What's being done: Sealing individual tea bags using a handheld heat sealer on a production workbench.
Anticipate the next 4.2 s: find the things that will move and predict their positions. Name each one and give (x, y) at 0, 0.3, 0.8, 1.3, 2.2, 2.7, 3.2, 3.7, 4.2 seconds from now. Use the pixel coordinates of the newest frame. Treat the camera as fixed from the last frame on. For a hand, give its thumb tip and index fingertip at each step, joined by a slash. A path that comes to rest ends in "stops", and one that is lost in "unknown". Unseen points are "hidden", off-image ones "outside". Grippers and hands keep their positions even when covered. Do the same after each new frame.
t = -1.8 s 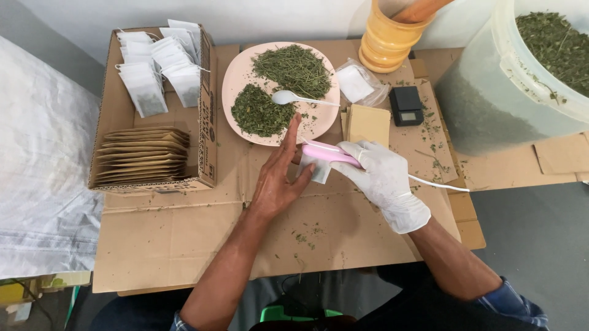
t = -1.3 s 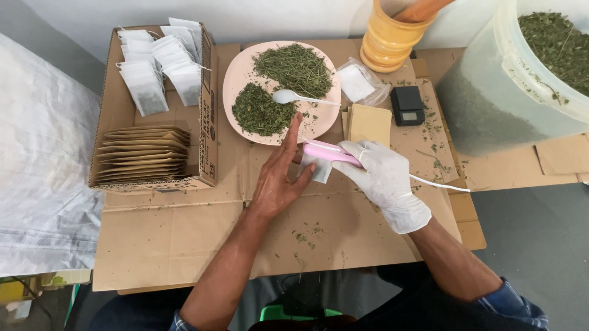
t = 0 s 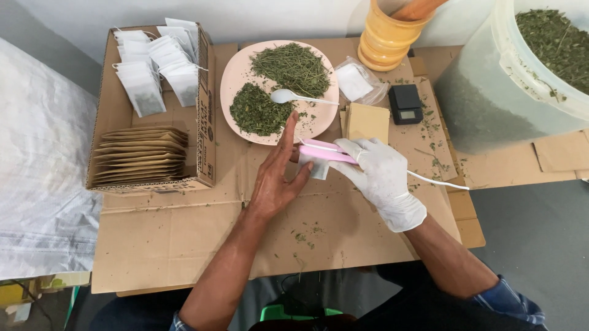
pink handheld heat sealer: (341, 154) (342, 155) (343, 156) (345, 157) (345, 157) (354, 159) (352, 206) stops
white filled tea bag: (317, 167) (317, 168) (317, 168) (318, 168) (318, 168) (312, 160) (280, 140) stops
left hand: (310, 166)/(291, 119) (311, 167)/(291, 119) (309, 165)/(292, 117) (312, 164)/(293, 117) (310, 164)/(293, 116) (306, 163)/(285, 115) (273, 144)/(233, 103) stops
right hand: (333, 163)/(336, 144) (333, 162)/(337, 146) (335, 164)/(339, 147) (335, 164)/(339, 148) (335, 165)/(339, 149) (341, 169)/(349, 144) (347, 219)/(351, 190) (342, 217)/(347, 185) (373, 173)/(372, 146)

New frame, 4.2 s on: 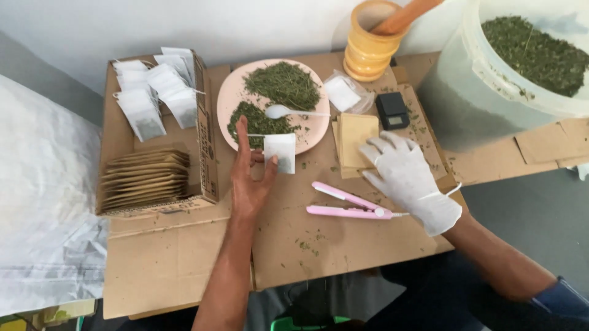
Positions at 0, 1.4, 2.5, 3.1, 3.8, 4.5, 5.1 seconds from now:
white filled tea bag: (280, 153) (282, 154) (314, 173) (311, 168) (317, 166) (322, 174) (332, 188)
brown kraft paper sachet: (359, 139) (360, 134) (296, 189) (283, 197) (264, 185) (304, 160) (312, 173)
left hand: (272, 154)/(234, 121) (275, 158)/(238, 120) (301, 172)/(279, 113) (298, 183)/(277, 118) (254, 170)/(198, 109) (310, 177)/(314, 131) (318, 184)/(328, 149)
right hand: (366, 176)/(363, 151) (384, 142)/(387, 147) (331, 160)/(319, 156) (317, 154)/(319, 149) (316, 157)/(305, 149) (321, 155)/(317, 152) (326, 162)/(331, 172)

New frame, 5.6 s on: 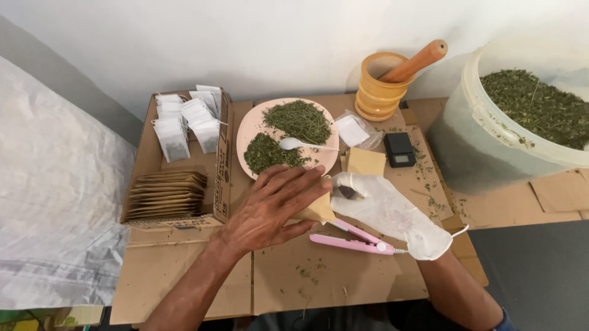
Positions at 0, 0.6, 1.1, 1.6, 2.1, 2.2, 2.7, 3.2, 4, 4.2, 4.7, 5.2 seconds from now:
white filled tea bag: hidden hidden (326, 216) (319, 221) (315, 219) (319, 214) (320, 221) (316, 224) (310, 222) (326, 218) (333, 210) (339, 203)
brown kraft paper sachet: (313, 206) (308, 201) (311, 184) (310, 189) (306, 188) (306, 185) (308, 191) (311, 195) (313, 191) (313, 189) (317, 203) (300, 194)
left hand: (319, 218)/(332, 188) (308, 211)/(313, 175) (288, 181)/(289, 159) (280, 179)/(298, 176) (272, 179)/(284, 178) (269, 181)/(281, 178) (280, 179)/(286, 167) (269, 174)/(282, 195) (276, 174)/(292, 183) (271, 176)/(283, 164) (320, 228)/(327, 176) (314, 218)/(308, 167)
right hand: (328, 198)/(326, 194) (335, 201)/(333, 197) (329, 186)/(321, 187) (319, 199)/(312, 190) (299, 199)/(285, 185) (321, 188)/(310, 180) (308, 202)/(296, 186) (314, 193)/(309, 191) (315, 194)/(312, 195) (317, 192)/(314, 193) (319, 200)/(314, 201) (329, 183)/(327, 186)

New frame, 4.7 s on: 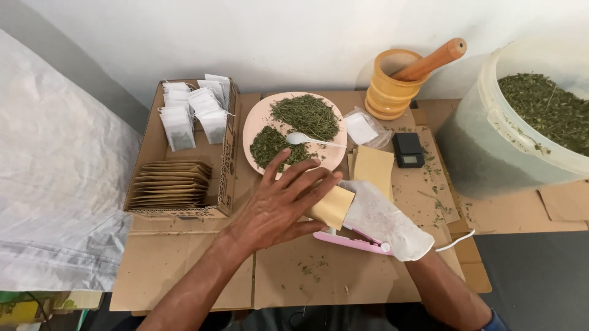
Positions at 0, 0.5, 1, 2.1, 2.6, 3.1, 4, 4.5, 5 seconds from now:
white filled tea bag: (340, 209) (347, 202) (360, 191) (344, 176) (333, 176) (326, 182) (332, 195) (329, 193) (321, 179)
brown kraft paper sachet: (324, 201) (308, 191) (313, 196) (318, 196) (311, 190) (305, 190) (312, 197) (306, 197) (300, 192)
left hand: (326, 227)/(337, 174) (320, 216)/(317, 164) (329, 226)/(320, 169) (334, 224)/(316, 167) (329, 210)/(303, 161) (323, 204)/(295, 167) (322, 212)/(303, 175) (322, 210)/(300, 173) (317, 206)/(294, 169)
right hand: (326, 198)/(321, 199) (338, 181)/(335, 184) (366, 170)/(364, 168) (347, 184)/(342, 166) (332, 182)/(342, 136) (329, 181)/(330, 174) (333, 180)/(329, 179) (336, 165)/(329, 169) (327, 182)/(329, 150)

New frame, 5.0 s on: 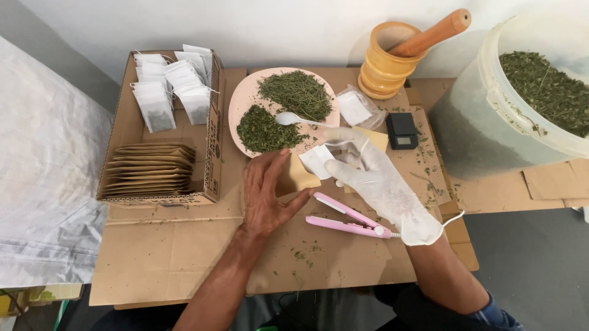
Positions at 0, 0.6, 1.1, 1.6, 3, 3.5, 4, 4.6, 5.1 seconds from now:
white filled tea bag: (318, 162) (318, 160) (316, 161) (316, 164) (311, 169) (332, 152) (327, 165) hidden hidden
brown kraft paper sachet: (294, 176) (293, 175) (295, 176) (297, 176) (297, 175) (298, 163) (293, 173) stops
left hand: (312, 190)/(288, 152) (311, 187)/(285, 151) (311, 189)/(287, 152) (314, 189)/(292, 154) (309, 179)/(302, 154) (263, 162)/(279, 177) (265, 169)/(275, 191) (279, 172)/(282, 194) (265, 162)/(272, 186)
right hand: (325, 165)/(326, 130) (358, 144)/(357, 137) (325, 160)/(326, 135) (322, 168)/(319, 151) (308, 174)/(310, 169) (328, 160)/(329, 150) (318, 175)/(312, 169) (308, 184)/(301, 178) (307, 191)/(299, 183)

